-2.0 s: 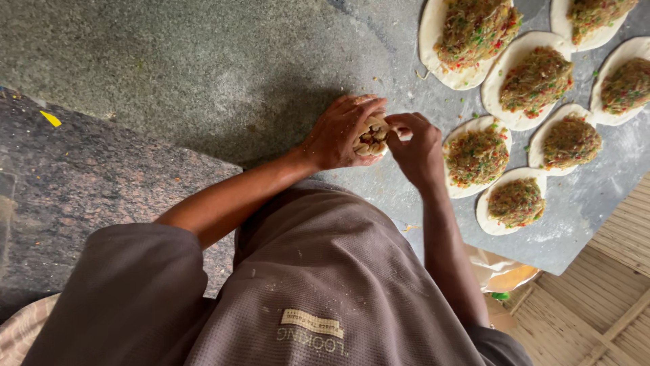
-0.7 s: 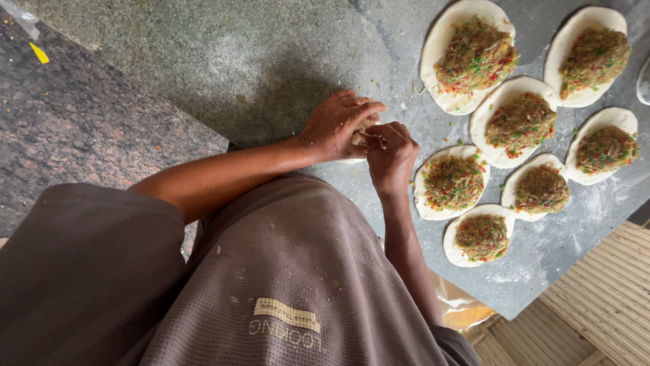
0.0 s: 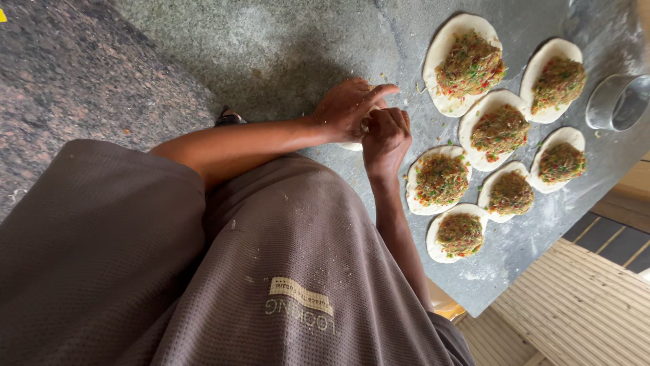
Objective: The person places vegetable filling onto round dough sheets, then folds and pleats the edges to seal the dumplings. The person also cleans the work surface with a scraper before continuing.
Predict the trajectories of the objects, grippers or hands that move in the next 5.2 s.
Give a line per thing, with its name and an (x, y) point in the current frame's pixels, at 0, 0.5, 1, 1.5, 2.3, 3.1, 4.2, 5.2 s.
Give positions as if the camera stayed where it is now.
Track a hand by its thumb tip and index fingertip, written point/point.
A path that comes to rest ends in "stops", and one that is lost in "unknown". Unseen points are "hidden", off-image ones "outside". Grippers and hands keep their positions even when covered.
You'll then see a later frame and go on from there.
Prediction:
filled white dough dumpling: (362, 126) (360, 125) (363, 132) (360, 155) (371, 166) (371, 168) (353, 184) (362, 183)
left hand: (373, 132)/(395, 88) (374, 126)/(398, 81) (361, 168)/(375, 101) (362, 177)/(385, 130) (367, 184)/(392, 144) (372, 179)/(388, 156) (337, 202)/(374, 164) (351, 191)/(380, 176)
right hand: (374, 120)/(371, 115) (370, 116)/(372, 105) (381, 146)/(390, 121) (356, 168)/(362, 142) (357, 177)/(376, 159) (369, 173)/(373, 167) (356, 196)/(361, 190) (349, 192)/(354, 184)

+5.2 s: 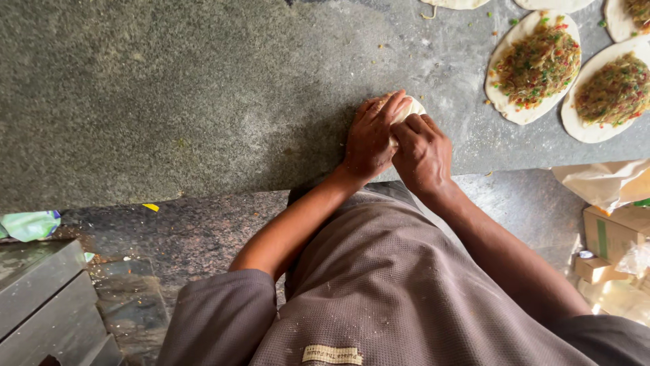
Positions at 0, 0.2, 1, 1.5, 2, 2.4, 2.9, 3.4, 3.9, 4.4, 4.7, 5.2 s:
filled white dough dumpling: (401, 120) (402, 122) (433, 126) (442, 103) (438, 116) (428, 111) (423, 120) (422, 121) (438, 122) (430, 124) (437, 125) (426, 130)
left hand: (406, 131)/(405, 97) (410, 139)/(404, 99) (417, 156)/(395, 81) (439, 122)/(438, 66) (440, 117)/(450, 79) (436, 152)/(420, 70) (425, 123)/(429, 71) (438, 133)/(426, 78) (438, 147)/(458, 82) (437, 147)/(447, 80) (435, 145)/(440, 81) (426, 147)/(430, 86)
right hand: (399, 140)/(393, 132) (397, 138)/(396, 134) (447, 105)/(445, 85) (438, 130)/(426, 104) (434, 119)/(426, 112) (471, 116)/(456, 76) (419, 124)/(409, 104) (421, 117)/(412, 114) (418, 129)/(427, 109) (428, 114)/(423, 108) (436, 135)/(429, 104) (416, 135)/(407, 125)

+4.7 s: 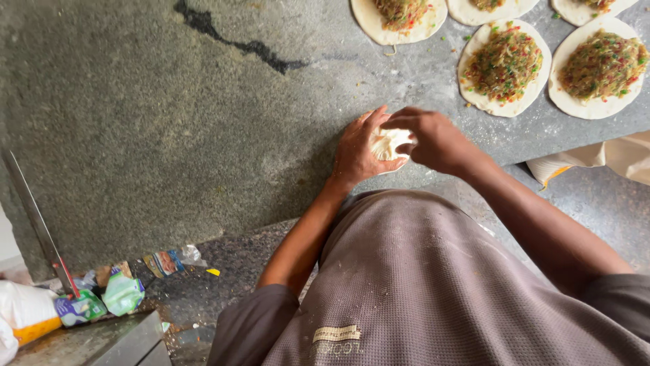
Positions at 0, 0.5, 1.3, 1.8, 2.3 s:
filled white dough dumpling: (387, 144) (382, 150) (385, 133) (384, 73) outside
left hand: (403, 161)/(383, 108) (397, 164)/(379, 114) (336, 133)/(302, 118) (350, 137)/(323, 126) (353, 160)/(329, 146)
right hand: (397, 152)/(381, 129) (383, 157)/(373, 149) (392, 167)/(361, 120) (396, 101)/(371, 49) unknown

